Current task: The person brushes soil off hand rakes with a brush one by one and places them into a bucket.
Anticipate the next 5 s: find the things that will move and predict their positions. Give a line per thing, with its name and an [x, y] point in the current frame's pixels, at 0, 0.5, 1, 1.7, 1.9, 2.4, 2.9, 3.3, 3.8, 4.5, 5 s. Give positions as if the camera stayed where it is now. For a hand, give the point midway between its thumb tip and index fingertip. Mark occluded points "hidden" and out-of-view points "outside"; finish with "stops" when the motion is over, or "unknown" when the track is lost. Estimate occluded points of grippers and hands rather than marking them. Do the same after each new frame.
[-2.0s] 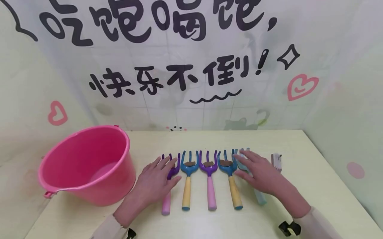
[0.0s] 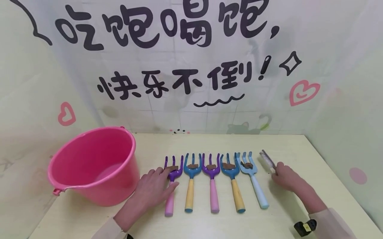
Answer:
small pink cleaning brush: hidden [260, 157] [253, 155] [246, 155] [244, 156] [242, 158] [243, 157] [244, 157] [241, 154] [236, 154] [222, 153]
purple hand rake with pink handle: [172, 184] [172, 184] [172, 184] [172, 184] [171, 184] [170, 183] [166, 181] [166, 176] [170, 174] [177, 176] [179, 176]
brown soil clump: [173, 169] [173, 169] [173, 169] [173, 169] [173, 169] [171, 168] [168, 165] [168, 159] [171, 157] [180, 159] [183, 160]
left hand: [171, 176] [170, 179] [170, 177] [167, 188] [165, 184] [166, 182] [163, 183] [163, 177] [168, 173] [177, 178] [180, 180]

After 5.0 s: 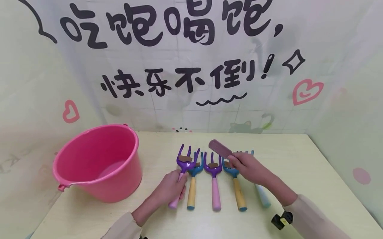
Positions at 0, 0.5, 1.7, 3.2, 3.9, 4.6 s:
small pink cleaning brush: [224, 151] [197, 158] [194, 154] [196, 149] [202, 146] [212, 146]
purple hand rake with pink handle: [181, 175] [182, 175] [183, 176] [182, 176] [178, 176] [173, 167]
brown soil clump: [186, 159] [183, 157] hidden [188, 143] [197, 140] [205, 139]
left hand: [182, 178] [184, 177] [183, 176] [183, 176] [180, 175] [175, 169]
right hand: [225, 163] [201, 168] [195, 160] [197, 155] [204, 154] [212, 155]

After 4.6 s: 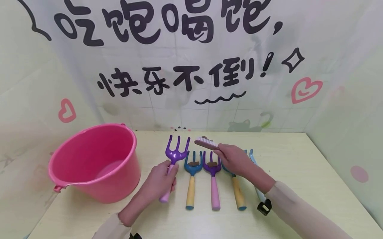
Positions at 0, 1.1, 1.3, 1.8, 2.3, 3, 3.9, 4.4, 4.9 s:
small pink cleaning brush: [211, 145] [217, 148] [217, 148] [221, 148] [223, 150] stops
purple hand rake with pink handle: [171, 167] [166, 164] [162, 162] [154, 156] [150, 154] [144, 153] [117, 154] [93, 157] [91, 162]
left hand: [174, 168] [167, 166] [164, 165] [156, 160] [152, 157] [147, 156] [120, 160] [97, 162] [91, 165]
right hand: [211, 154] [218, 157] [218, 157] [221, 158] [224, 160] stops

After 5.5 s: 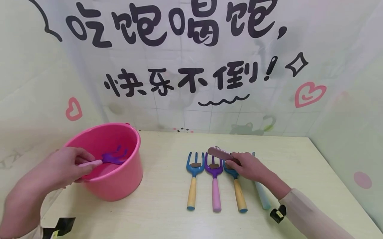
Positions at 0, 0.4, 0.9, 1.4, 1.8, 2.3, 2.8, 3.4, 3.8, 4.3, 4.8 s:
small pink cleaning brush: [223, 155] [224, 154] [224, 154] [225, 154] [225, 154] [224, 153] [222, 154] [222, 153] [219, 155] [216, 155] [215, 156]
purple hand rake with pink handle: [97, 163] [100, 163] [96, 170] [93, 177] stops
left hand: [93, 164] [96, 164] [94, 167] [95, 154] [110, 145] [162, 168] [178, 179] [185, 182] [187, 185] [190, 184] [192, 181]
right hand: [224, 165] [225, 165] [225, 165] [225, 164] [226, 164] [225, 163] [224, 163] [223, 163] [220, 164] [217, 164] [215, 164]

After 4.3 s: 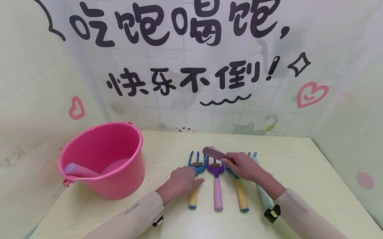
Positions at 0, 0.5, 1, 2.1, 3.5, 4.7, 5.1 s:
small pink cleaning brush: [218, 155] [216, 155] [215, 156] [217, 156] [208, 151] [199, 154] [197, 154]
blue hand rake with yellow handle: [195, 179] [195, 179] [194, 178] [190, 172] [187, 169] stops
brown soil clump: [197, 164] [198, 164] [197, 164] [195, 159] [191, 153] hidden hidden
left hand: [192, 183] [193, 180] [190, 180] [187, 175] [186, 169] stops
right hand: [219, 164] [216, 164] [215, 164] [217, 164] [207, 159] [199, 160] [198, 160]

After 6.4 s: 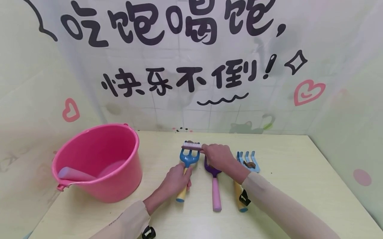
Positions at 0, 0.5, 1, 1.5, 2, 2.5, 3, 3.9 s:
small pink cleaning brush: [197, 147] [197, 144] [199, 140] [202, 139] [209, 139] [217, 143] [220, 145] [220, 146]
blue hand rake with yellow handle: [186, 170] [186, 168] [186, 168] [184, 169] [180, 169] [172, 167] [165, 163] [153, 158]
brown soil clump: [189, 141] [190, 139] [193, 136] [197, 134] [203, 133] hidden hidden hidden
left hand: [185, 171] [186, 169] [186, 169] [184, 170] [180, 169] [173, 167] [167, 165] [157, 161]
right hand: [198, 153] [198, 150] [201, 147] [204, 146] [209, 148] [217, 153] [219, 154] [220, 155]

